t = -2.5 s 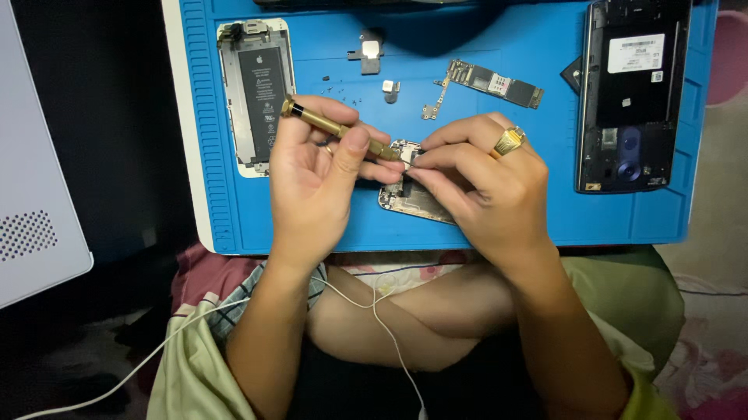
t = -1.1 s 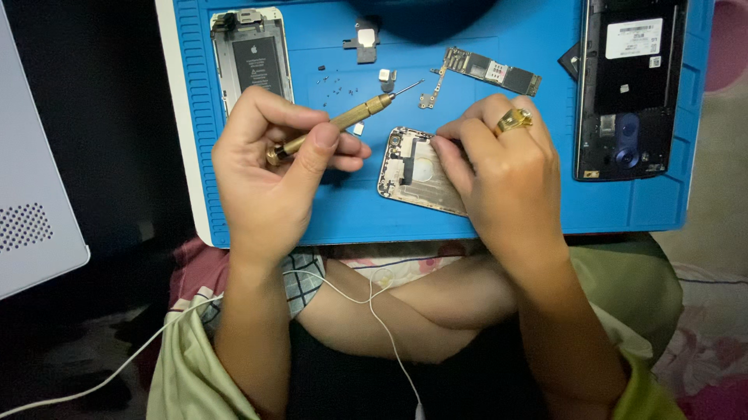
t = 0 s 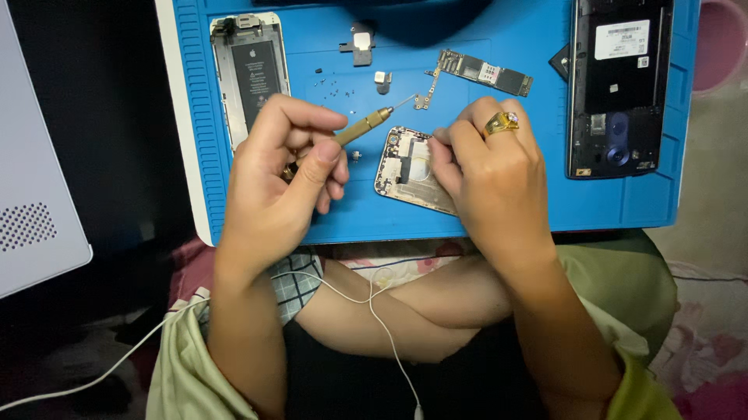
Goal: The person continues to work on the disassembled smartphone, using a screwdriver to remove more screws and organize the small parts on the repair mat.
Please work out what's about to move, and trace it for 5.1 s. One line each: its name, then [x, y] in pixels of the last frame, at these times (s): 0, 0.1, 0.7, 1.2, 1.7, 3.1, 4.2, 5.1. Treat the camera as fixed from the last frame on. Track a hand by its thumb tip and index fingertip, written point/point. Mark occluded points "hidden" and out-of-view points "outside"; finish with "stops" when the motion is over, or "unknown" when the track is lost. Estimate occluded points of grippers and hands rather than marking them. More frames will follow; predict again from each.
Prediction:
gold precision screwdriver: [347, 135] [348, 140] [347, 148] [369, 157] [377, 158] [378, 157] [396, 157] [398, 159]
metal phone back housing: [437, 177] [438, 177] [443, 169] stops
left hand: [334, 145]/[337, 131] [333, 152]/[344, 127] [346, 165]/[353, 138] [372, 173]/[375, 151] [380, 172]/[385, 152] [385, 168]/[386, 150] [405, 174]/[405, 148] [408, 169]/[404, 150]
right hand: [438, 137]/[451, 151] [434, 141]/[454, 147] [454, 134]/[455, 136] [463, 131]/[460, 127] [459, 131]/[459, 131] stops

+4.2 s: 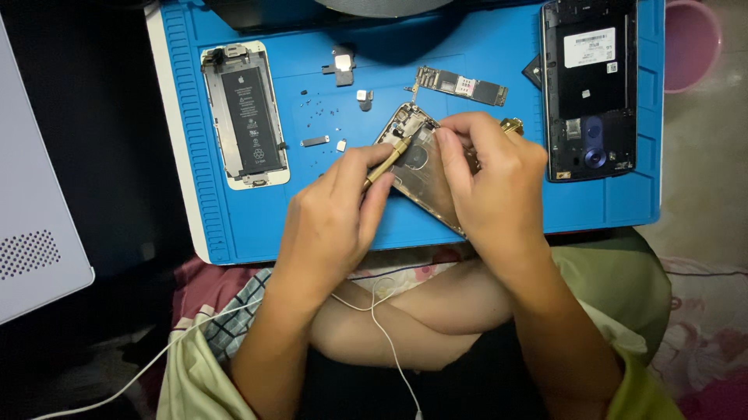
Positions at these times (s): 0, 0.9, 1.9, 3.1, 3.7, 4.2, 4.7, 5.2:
gold precision screwdriver: [380, 169] [381, 171] [397, 156] [396, 159] [289, 156] [231, 156] [263, 163] [282, 170]
metal phone back housing: [435, 175] [433, 176] [433, 175] [432, 178] [436, 181] [422, 186] [418, 187] [415, 185]
left hand: [389, 184]/[388, 160] [392, 180]/[387, 162] [397, 180]/[397, 168] [392, 179]/[388, 171] [298, 150]/[290, 147] [204, 152]/[244, 155] [244, 141]/[280, 164] [239, 157]/[290, 169]
right hand: [445, 136]/[445, 140] [445, 139]/[445, 142] [443, 140]/[444, 135] [445, 141]/[440, 136] [446, 143]/[443, 139] [423, 149]/[422, 147] [419, 151]/[420, 152] [374, 181]/[382, 164]

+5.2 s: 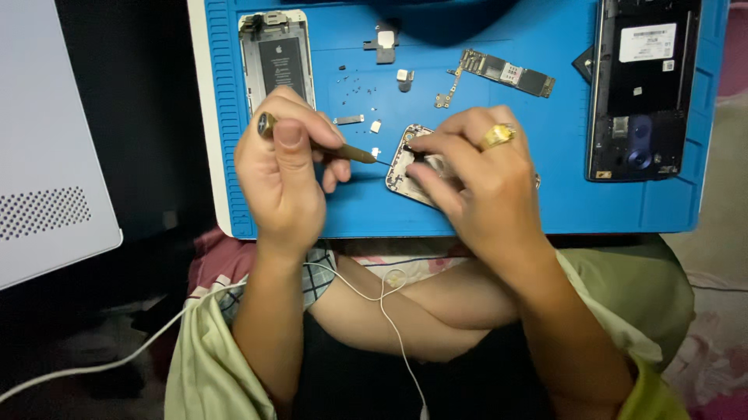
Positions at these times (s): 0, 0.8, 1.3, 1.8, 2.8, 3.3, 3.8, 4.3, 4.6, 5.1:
gold precision screwdriver: [325, 145] [353, 153] [353, 153] [353, 152] [405, 195] [408, 192] [415, 205] hidden hidden hidden
metal phone back housing: [450, 173] [454, 174] [454, 174] [454, 173] [478, 174] [479, 174] [477, 175] [483, 178] stops
left hand: [286, 126]/[330, 144] [319, 133]/[358, 152] [321, 132]/[360, 152] [318, 132]/[357, 151] [451, 189]/[441, 173] [451, 186]/[442, 173] [447, 187]/[451, 171] [450, 184]/[475, 161] [451, 179]/[478, 162] [452, 181]/[481, 157]
right hand: [407, 166]/[418, 148] [399, 172]/[417, 177] [398, 173]/[418, 176] [406, 180]/[423, 149] [463, 198]/[479, 154] [466, 196]/[481, 154] [469, 198]/[481, 154] [466, 200]/[480, 161] [457, 198]/[481, 160] [459, 196]/[486, 163]

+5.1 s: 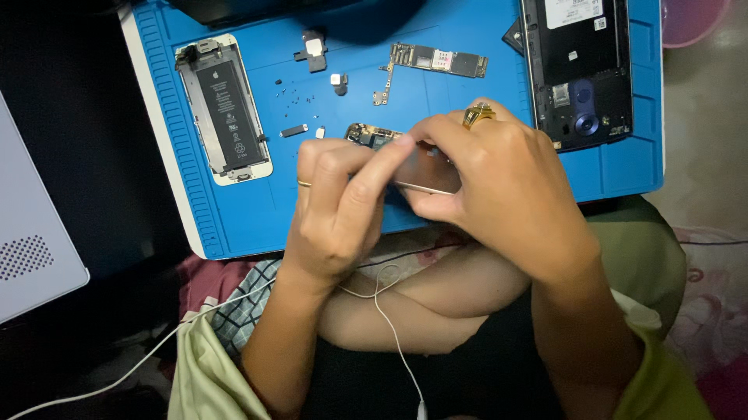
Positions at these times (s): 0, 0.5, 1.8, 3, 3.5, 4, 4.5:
gold precision screwdriver: hidden hidden hidden [220, 159] [204, 163] hidden hidden
metal phone back housing: [425, 167] [421, 163] [419, 171] [408, 167] [410, 168] [414, 164] [416, 164]
left hand: [381, 176]/[404, 148] [417, 185]/[435, 165] [379, 186]/[395, 148] [203, 163]/[103, 137] [184, 163]/[123, 133] [182, 147]/[217, 124] [316, 161]/[320, 157]
right hand: [408, 188]/[427, 152] [405, 188]/[423, 146] [405, 205]/[420, 153] [405, 213]/[388, 134] [378, 218]/[357, 162] [372, 212]/[360, 172] [372, 208]/[364, 169]

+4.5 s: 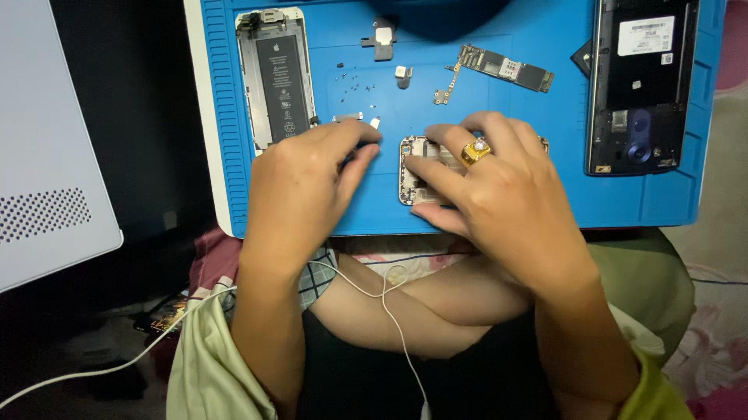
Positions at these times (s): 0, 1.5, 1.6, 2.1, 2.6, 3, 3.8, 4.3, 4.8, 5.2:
gold precision screwdriver: hidden [339, 149] [341, 152] [363, 152] [364, 170] [369, 170] [343, 154] [344, 156] [329, 150] [271, 163]
tiny silver metal bracket: [376, 149] [376, 149] [376, 149] [391, 163] [407, 177] hidden hidden hidden hidden hidden
left hand: [372, 153]/[376, 149] [349, 148]/[362, 140] [359, 150]/[363, 143] [380, 145]/[372, 151] [401, 173]/[396, 182] [403, 175]/[395, 181] [362, 146]/[372, 157] [365, 148]/[374, 156] [352, 136]/[373, 139] [233, 119]/[306, 157]
right hand: [416, 208]/[418, 168] [439, 156]/[430, 149] [447, 149]/[433, 146] [442, 151]/[434, 149] [407, 180]/[416, 173] [408, 170]/[419, 173] [414, 148]/[421, 153] [409, 146]/[419, 158] [409, 147]/[411, 153] [401, 216]/[409, 158]

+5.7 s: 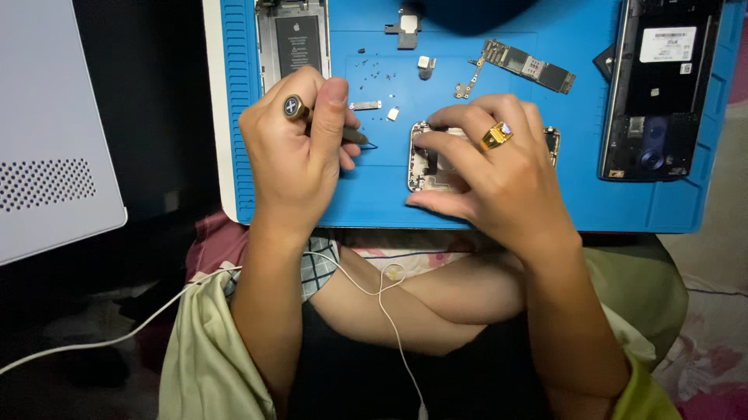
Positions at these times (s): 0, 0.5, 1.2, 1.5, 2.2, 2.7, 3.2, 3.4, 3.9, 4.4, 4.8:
gold precision screwdriver: [333, 127] [347, 141] [361, 143] [360, 144] [362, 144] [360, 120] [380, 118] [392, 123] [398, 124] hidden hidden
left hand: [335, 88]/[339, 133] [333, 94]/[360, 136] [346, 96]/[372, 143] [345, 101]/[371, 144] [351, 98]/[372, 145] [368, 91]/[362, 107] [419, 140]/[372, 82] [424, 142]/[392, 92] [427, 142]/[403, 95] [440, 144]/[454, 114] [445, 158]/[466, 128]
right hand: [399, 208]/[424, 145] [402, 169]/[420, 154] [407, 167]/[430, 172] [408, 166]/[426, 173] [407, 167]/[425, 171] [418, 179]/[447, 153] [407, 200]/[421, 156] [409, 203]/[418, 151] [408, 200]/[421, 151] [412, 192]/[429, 159] [415, 178]/[432, 156]

